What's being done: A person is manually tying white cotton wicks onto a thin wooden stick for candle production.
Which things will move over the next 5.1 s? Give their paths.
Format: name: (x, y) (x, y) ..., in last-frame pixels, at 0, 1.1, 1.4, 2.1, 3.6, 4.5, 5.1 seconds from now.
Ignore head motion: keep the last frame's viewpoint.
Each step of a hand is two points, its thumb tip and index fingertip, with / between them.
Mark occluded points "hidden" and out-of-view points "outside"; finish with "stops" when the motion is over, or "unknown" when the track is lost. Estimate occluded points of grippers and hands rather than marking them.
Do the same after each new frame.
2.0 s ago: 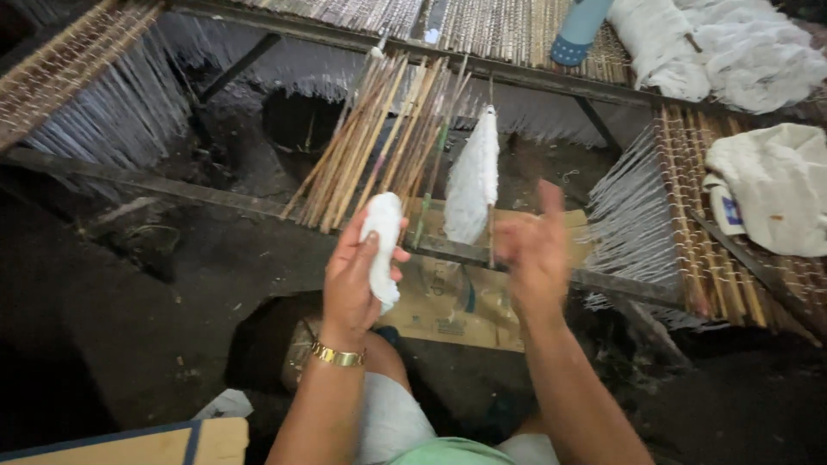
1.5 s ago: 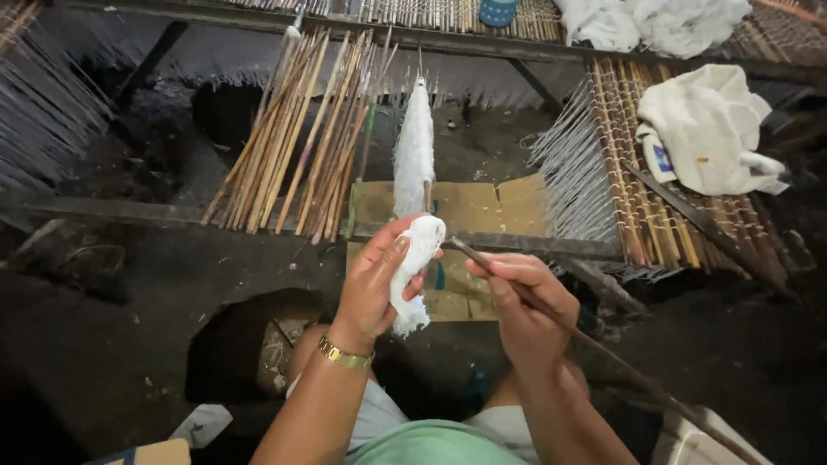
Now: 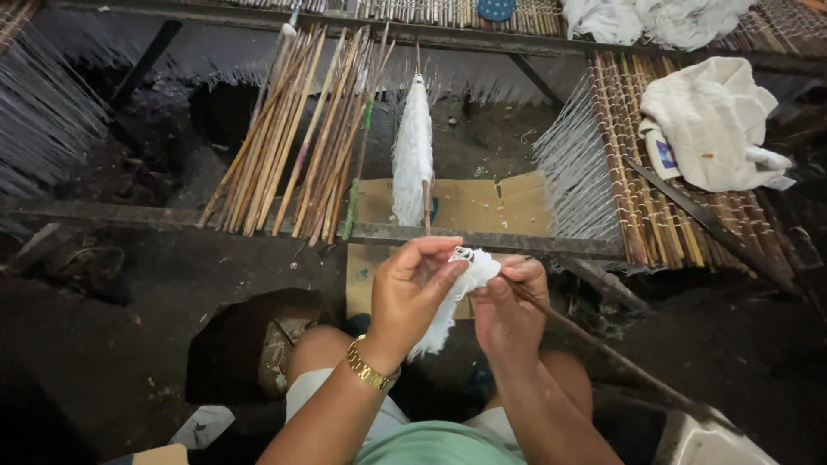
bundle of white cotton wicks: (455, 289) (306, 251) (433, 294) (444, 306) (454, 291) (454, 286) (462, 285)
thin brown wooden stick: (607, 351) (321, 223) (316, 232) (500, 284) (359, 238) (355, 231) (361, 224)
left hand: (467, 267)/(455, 244) (328, 215)/(347, 208) (240, 209)/(265, 181) (440, 276)/(460, 265) (439, 263)/(446, 271) (420, 257)/(435, 258) (450, 267)/(455, 260)
right hand: (494, 275)/(510, 276) (565, 275)/(565, 279) (536, 289)/(534, 280) (470, 290)/(471, 266) (500, 253)/(487, 249) (473, 263)/(494, 266) (467, 268)/(488, 263)

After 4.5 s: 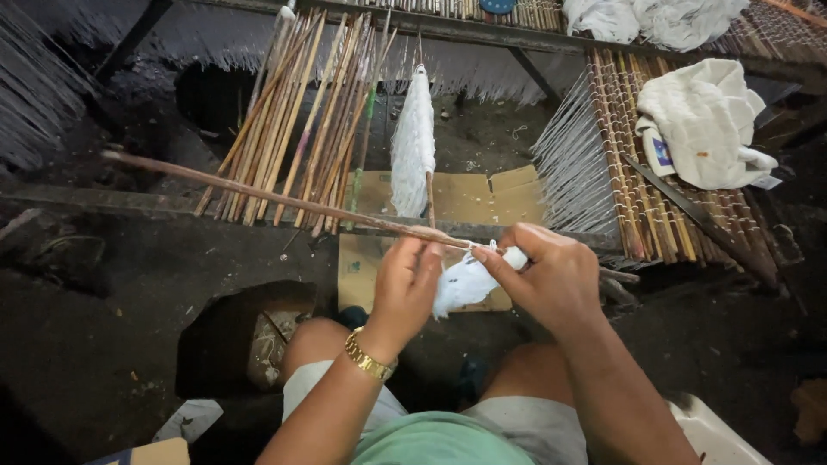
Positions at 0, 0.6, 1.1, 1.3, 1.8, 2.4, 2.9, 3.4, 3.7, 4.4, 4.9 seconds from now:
bundle of white cotton wicks: (468, 278) (476, 277) (461, 273) (481, 273) (482, 268) (489, 265) (486, 268) (483, 250) (537, 263) (643, 234) (530, 275)
thin brown wooden stick: (368, 221) (374, 214) (383, 213) (370, 216) (364, 209) (389, 202) (383, 194) (405, 188) (445, 193) (531, 89) (444, 198)
left hand: (435, 248)/(448, 249) (464, 258)/(469, 252) (394, 225)/(414, 240) (488, 261)/(455, 277) (486, 259)/(464, 269) (422, 223)/(425, 204) (406, 209)/(418, 236) (308, 193)/(317, 186) (304, 191)/(310, 183) (356, 261)/(357, 270) (374, 192)/(380, 168)
right hand: (487, 255)/(507, 258) (482, 260)/(503, 255) (501, 247)/(503, 241) (496, 249)/(494, 246) (498, 243)/(498, 240) (519, 237)/(523, 233) (519, 231)/(519, 228) (531, 228)/(539, 226) (574, 232)/(580, 228) (660, 174)/(666, 174) (584, 241)/(584, 233)

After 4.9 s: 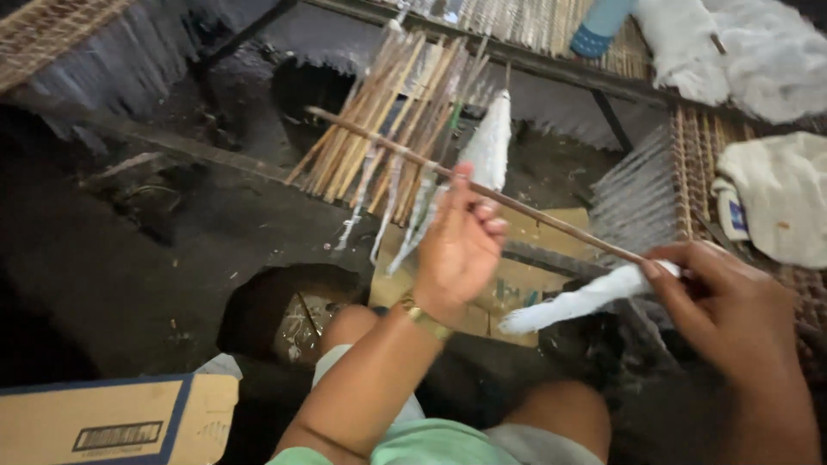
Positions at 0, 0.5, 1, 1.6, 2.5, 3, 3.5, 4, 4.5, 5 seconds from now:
bundle of white cotton wicks: (588, 296) (566, 277) (531, 274) (531, 269) (543, 270) (539, 273) (537, 266) (529, 268) (535, 269) (524, 263)
thin brown wooden stick: (517, 207) (453, 188) (423, 168) (434, 169) (412, 158) (416, 158) (414, 152) (421, 172) (421, 164) (442, 166)
left hand: (459, 186)/(467, 167) (570, 263)/(567, 256) (541, 251)/(541, 248) (479, 203)/(500, 219) (545, 248)/(532, 253) (494, 208)/(507, 199) (548, 253)/(541, 246) (495, 224)/(495, 222) (484, 206)/(474, 199) (396, 169)/(409, 166)
right hand: (651, 272)/(651, 265) (599, 253)/(597, 249) (573, 250)/(575, 244) (571, 253)/(585, 249) (572, 246)/(577, 247) (562, 250)/(580, 248) (567, 240)/(568, 238) (570, 245)/(587, 242) (579, 247)/(591, 244) (585, 239)/(591, 245)

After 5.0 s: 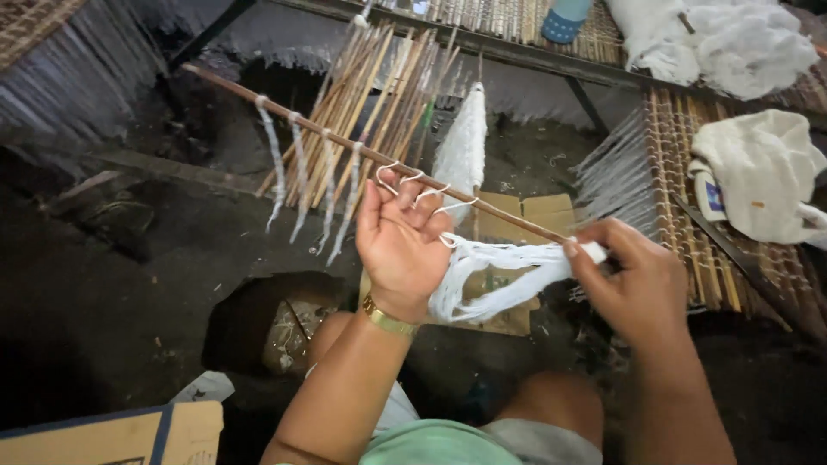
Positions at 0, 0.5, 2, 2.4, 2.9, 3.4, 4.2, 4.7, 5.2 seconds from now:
bundle of white cotton wicks: (510, 271) (569, 264) (534, 282) (532, 277) (527, 281) (538, 269) (527, 278) stops
thin brown wooden stick: (420, 176) (491, 145) (356, 151) (354, 152) (354, 155) (372, 132) (358, 137) (356, 150) (353, 127)
left hand: (372, 184)/(385, 181) (375, 238)/(395, 269) (545, 269)/(542, 256) (529, 260)/(535, 251) (508, 253)/(517, 249) (533, 253)/(540, 250) (493, 215)/(507, 226) (498, 238)/(492, 236) (467, 208)/(480, 230)
right hand: (571, 244)/(577, 249) (652, 216)/(668, 208) (566, 247)/(562, 242) (569, 243)/(561, 252) (553, 252)/(567, 251) (583, 232)/(566, 237) (559, 242)/(569, 240) (570, 242)/(556, 230) (566, 239)/(546, 226)

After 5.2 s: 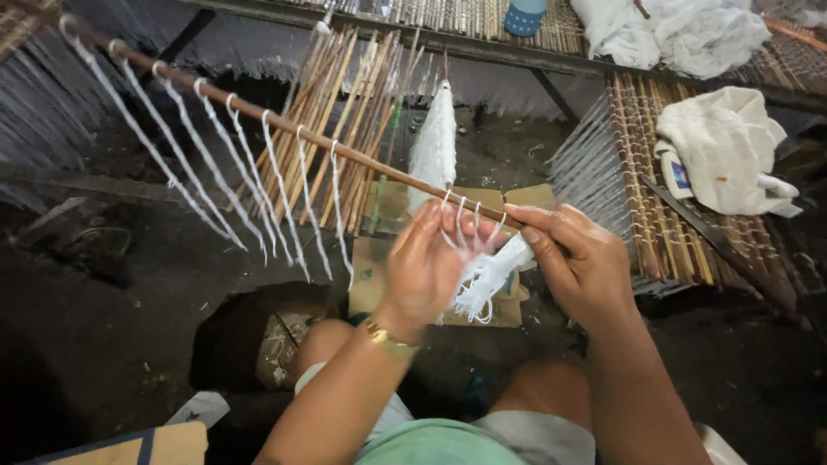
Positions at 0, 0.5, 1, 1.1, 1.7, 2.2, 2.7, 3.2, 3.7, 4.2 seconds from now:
bundle of white cotton wicks: (494, 271) (501, 246) (545, 255) (536, 249) (514, 273) (512, 268) (524, 266) (504, 265) (524, 249) (534, 260)
thin brown wooden stick: (310, 136) (348, 142) (395, 111) (370, 134) (343, 151) (346, 146) (351, 138) (333, 163) (287, 202) (314, 180)
left hand: (433, 207)/(447, 228) (379, 185)/(392, 173) (426, 286)/(425, 293) (488, 276)/(494, 284) (518, 240)/(497, 253) (511, 235)/(498, 245) (523, 250)/(518, 250) (489, 219)/(503, 217) (359, 225)/(376, 220) (454, 227)/(469, 224)
right hand: (530, 230)/(510, 219) (545, 225)/(544, 225) (599, 186)/(592, 183) (597, 192)/(576, 191) (545, 231)/(543, 224) (544, 229)/(542, 222) (532, 231)/(543, 223) (527, 237)/(541, 253) (565, 205)/(545, 197) (540, 207)/(537, 216)

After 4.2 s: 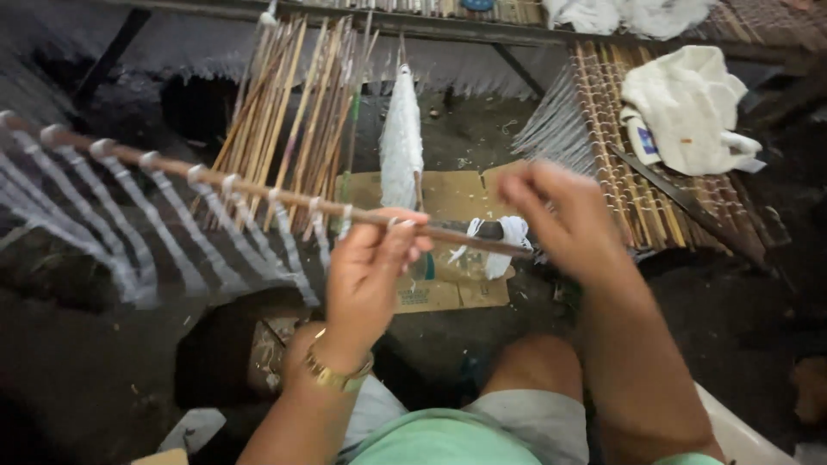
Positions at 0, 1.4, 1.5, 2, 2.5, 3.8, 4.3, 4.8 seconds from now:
bundle of white cotton wicks: (507, 243) (507, 243) (507, 243) (507, 243) (507, 243) (507, 243) (493, 219) (410, 240)
thin brown wooden stick: (252, 190) (255, 142) (280, 116) outside (596, 96) hidden hidden hidden
left hand: (410, 223)/(427, 218) (437, 213)/(455, 217) (438, 212)/(450, 232) (415, 308)/(418, 321) (401, 333)/(398, 343) (416, 326)/(412, 336) (460, 281)/(464, 288) (402, 217)/(407, 208)
right hand: (501, 191)/(500, 200) (532, 230)/(492, 201) (556, 214)/(520, 176) (776, 60)/(769, 48) (642, 193)/(645, 167) (535, 215)/(542, 208) (500, 214)/(500, 185) (428, 269)/(427, 248)

